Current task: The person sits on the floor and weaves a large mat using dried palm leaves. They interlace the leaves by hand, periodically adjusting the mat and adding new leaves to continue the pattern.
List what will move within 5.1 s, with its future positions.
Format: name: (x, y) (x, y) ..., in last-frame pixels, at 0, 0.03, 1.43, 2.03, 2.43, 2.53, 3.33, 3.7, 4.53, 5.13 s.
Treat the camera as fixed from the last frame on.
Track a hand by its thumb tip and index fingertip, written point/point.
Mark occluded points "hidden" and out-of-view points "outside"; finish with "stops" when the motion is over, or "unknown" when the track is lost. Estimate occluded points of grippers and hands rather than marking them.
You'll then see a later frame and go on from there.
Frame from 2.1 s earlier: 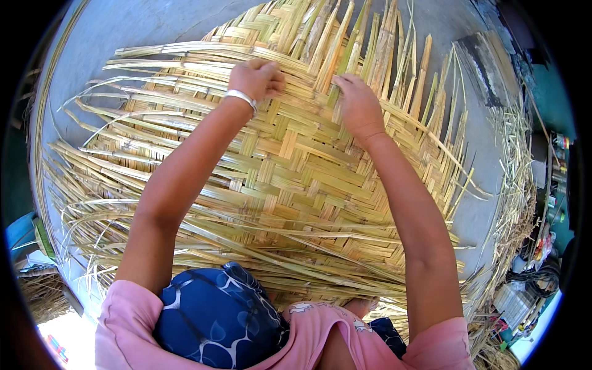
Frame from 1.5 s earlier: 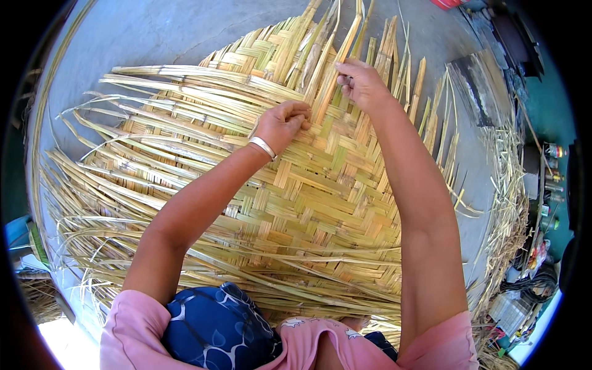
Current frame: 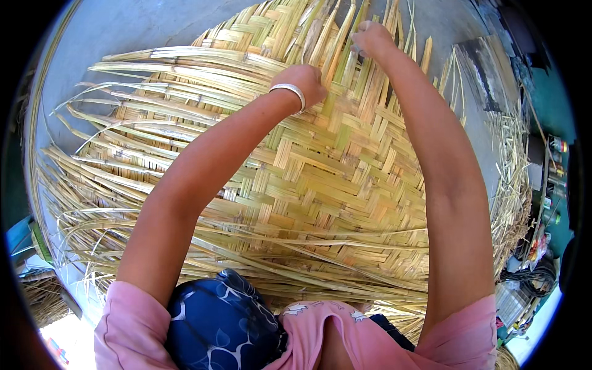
long pale palm leaf strip: hidden hidden hidden hidden hidden hidden (428, 134) (444, 152) (388, 65) (456, 106)
green palm leaf strip: (352, 42) (352, 43) (367, 17) (350, 43) (348, 51) (344, 50) (365, 58) stops
bunch of tan and green palm strips: (399, 16) (399, 16) (399, 16) (399, 16) (399, 16) (399, 16) (399, 16) (399, 16) (427, 113) (451, 118)
left hand: (322, 89)/(313, 86) (321, 89)/(313, 87) (338, 65)/(330, 61) (340, 57)/(331, 50) (320, 101)/(309, 96) (320, 101)/(310, 96) (318, 97)/(336, 83) (369, 106)/(378, 94) (392, 94)/(381, 96) (404, 114)/(393, 109)
right hand: (349, 36)/(354, 30) (348, 34)/(353, 30) (361, 31)/(363, 29) (343, 45)/(343, 48) (339, 53)/(343, 57) (338, 55)/(345, 53) (438, 141)/(432, 139) (438, 141)/(434, 141) (409, 95)/(419, 90) (432, 105)/(424, 94)

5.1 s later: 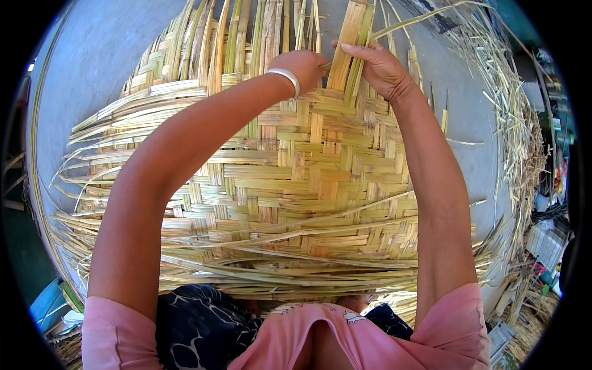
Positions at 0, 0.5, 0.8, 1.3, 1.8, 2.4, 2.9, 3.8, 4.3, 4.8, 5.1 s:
long pale palm leaf strip: (379, 34) (392, 62) (395, 60) (401, 93) (395, 80) (420, 102) (409, 64) (359, 32) (408, 95) (361, 96) (361, 96)
bunch of tan and green palm strips: (352, 44) (339, 41) stops
left hand: (327, 72)/(315, 72) (323, 73)/(317, 70) (317, 73)/(322, 67) (315, 72)/(314, 62) (306, 105)/(305, 81) (364, 96)/(366, 82) (375, 85)/(362, 80) (366, 69)/(358, 77) (367, 91)/(369, 84) (356, 102)/(358, 91) (355, 113)/(354, 103)
right hand: (345, 45)/(337, 40) (366, 64)/(362, 63) (375, 57)/(376, 61) (378, 86)/(378, 88) (361, 84)/(364, 93) (417, 96)/(418, 96) (417, 63)/(414, 71) (394, 56)/(388, 57) (387, 74)/(387, 64) (383, 82)/(392, 81) (390, 91)/(400, 80)

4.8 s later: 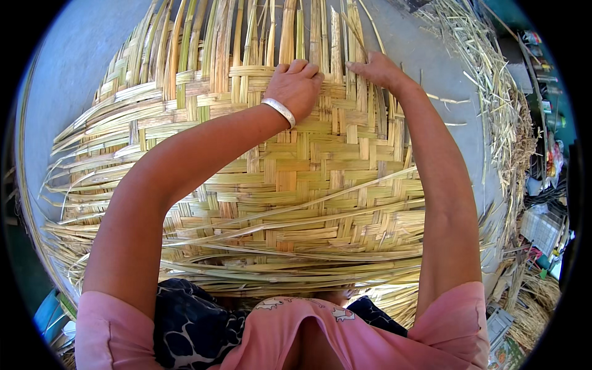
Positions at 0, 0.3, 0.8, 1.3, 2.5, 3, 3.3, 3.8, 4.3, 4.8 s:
left hand: (315, 88)/(318, 76) (316, 99)/(315, 90) (257, 140)/(263, 126) (149, 87)/(142, 85) (145, 81)/(130, 92) (141, 91)/(132, 82) (192, 99)/(185, 71) (193, 101)/(188, 76) (190, 100)/(186, 76) (243, 100)/(241, 74)
right hand: (346, 65)/(359, 64) (351, 73)/(364, 61) (253, 93)/(260, 63) (258, 93)/(260, 66) (253, 101)/(254, 72) unknown

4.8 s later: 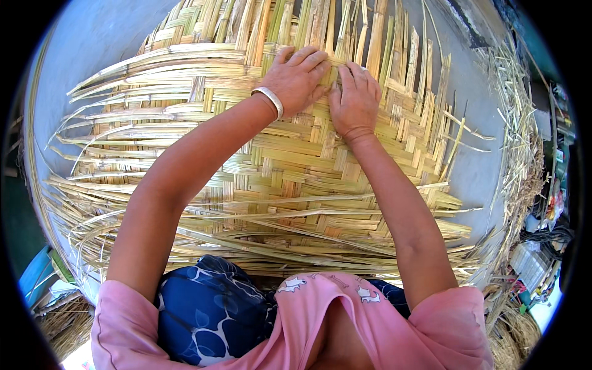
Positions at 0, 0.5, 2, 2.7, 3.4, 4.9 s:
left hand: (324, 86)/(327, 60) (324, 82)/(325, 62) (321, 77)/(332, 62) (332, 56)/(329, 54) (334, 55)/(330, 52) (333, 79)/(337, 63)
right hand: (336, 87)/(344, 67) (342, 92)/(348, 72) (374, 114)/(385, 95) (369, 109)/(386, 91) (370, 109)/(387, 90) (367, 101)/(384, 78)

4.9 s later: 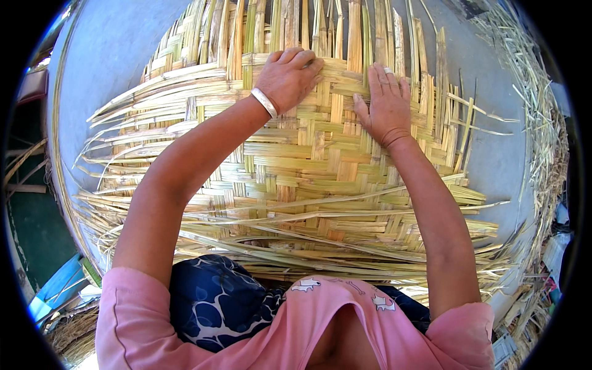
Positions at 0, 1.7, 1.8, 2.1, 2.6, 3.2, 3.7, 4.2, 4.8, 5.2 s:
left hand: (318, 78)/(320, 62) (240, 128)/(211, 106) (231, 128)/(202, 109) (232, 128)/(209, 107) (208, 110)/(200, 99) (192, 107)/(191, 98) (196, 105)/(199, 100) (190, 144)/(191, 137) (193, 169)/(192, 157) (187, 169)/(192, 157)
right hand: (359, 95)/(373, 68) (378, 87)/(388, 68) (378, 87)/(388, 68) (379, 87)/(389, 68) (377, 88)/(387, 69) (377, 87)/(387, 67) (377, 85)/(386, 67) stops

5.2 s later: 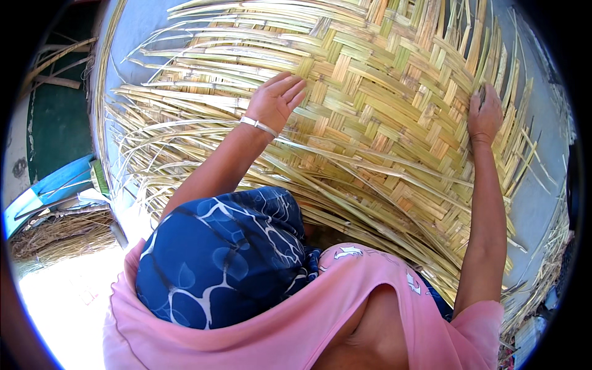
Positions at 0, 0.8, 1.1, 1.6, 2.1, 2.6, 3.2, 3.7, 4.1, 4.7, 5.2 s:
left hand: (287, 80)/(290, 74) (282, 80)/(288, 81) (285, 77)/(289, 81) (278, 66)/(281, 65) (266, 89)/(273, 91) (277, 83)/(275, 82) (283, 82)/(280, 81) (283, 80)/(276, 80) (273, 94)/(254, 91) (315, 163)/(311, 137) (229, 231)/(226, 216)
right hand: (477, 92)/(488, 83) (477, 92)/(488, 83) (477, 92)/(487, 83) (478, 93)/(488, 84) (477, 92)/(487, 83) (477, 92)/(487, 83) (478, 92)/(488, 83) (478, 92)/(489, 83) (478, 92)/(488, 83) (443, 112)/(452, 95) (374, 232)/(382, 191)

